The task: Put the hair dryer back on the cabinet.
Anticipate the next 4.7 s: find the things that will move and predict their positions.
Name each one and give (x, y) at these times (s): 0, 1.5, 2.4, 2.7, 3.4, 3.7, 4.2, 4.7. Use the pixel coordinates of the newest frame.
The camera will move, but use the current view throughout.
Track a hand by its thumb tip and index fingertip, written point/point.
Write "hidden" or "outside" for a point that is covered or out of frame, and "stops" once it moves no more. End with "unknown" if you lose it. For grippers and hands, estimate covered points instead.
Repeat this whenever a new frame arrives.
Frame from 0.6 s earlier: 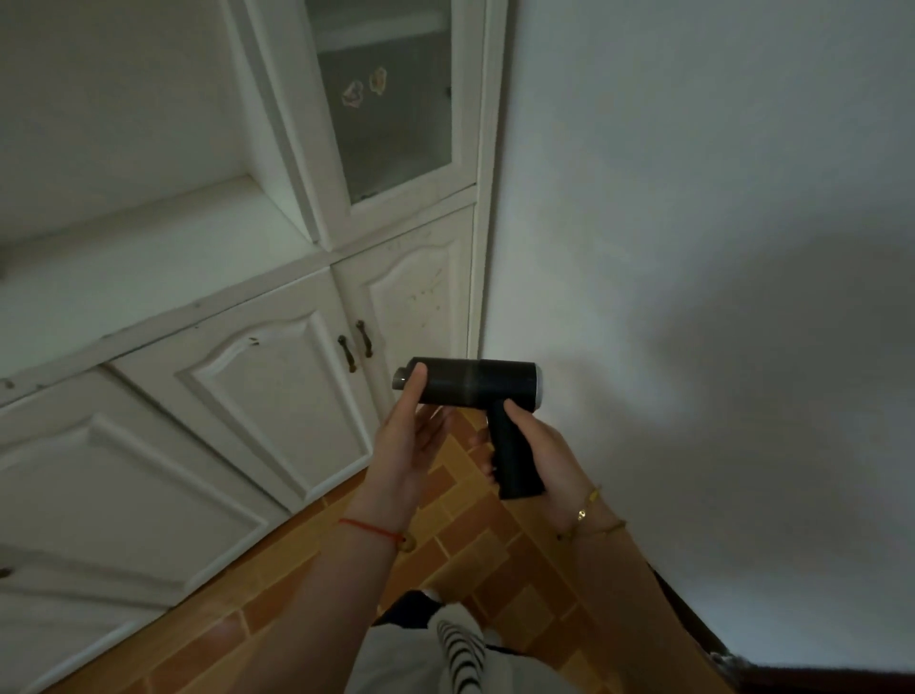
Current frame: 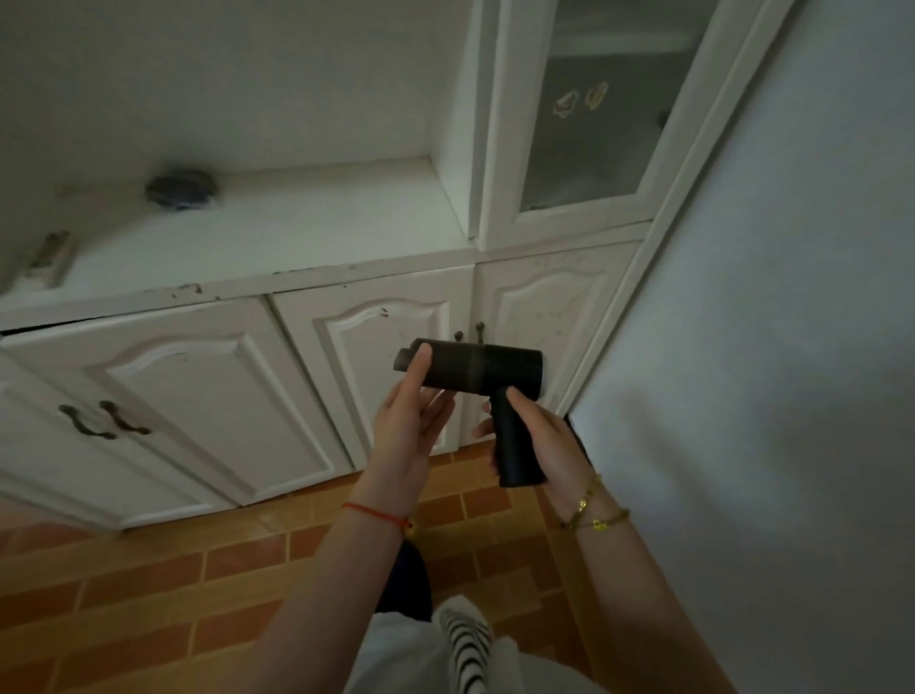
black hair dryer: (490, 375) (356, 187) (391, 143) stops
left hand: (433, 355)/(438, 358) (304, 181)/(310, 195) (349, 142)/(352, 146) (353, 153)/(357, 148) (355, 158)/(359, 152) (352, 157)/(355, 153) (350, 163)/(347, 157) (355, 157)/(357, 150)
right hand: (505, 392)/(482, 408) (355, 203)/(363, 212) (401, 153)/(411, 161) (405, 152)/(416, 162) (405, 157)/(422, 166) (418, 140)/(415, 158) (444, 160)/(430, 182) (442, 152)/(426, 172)

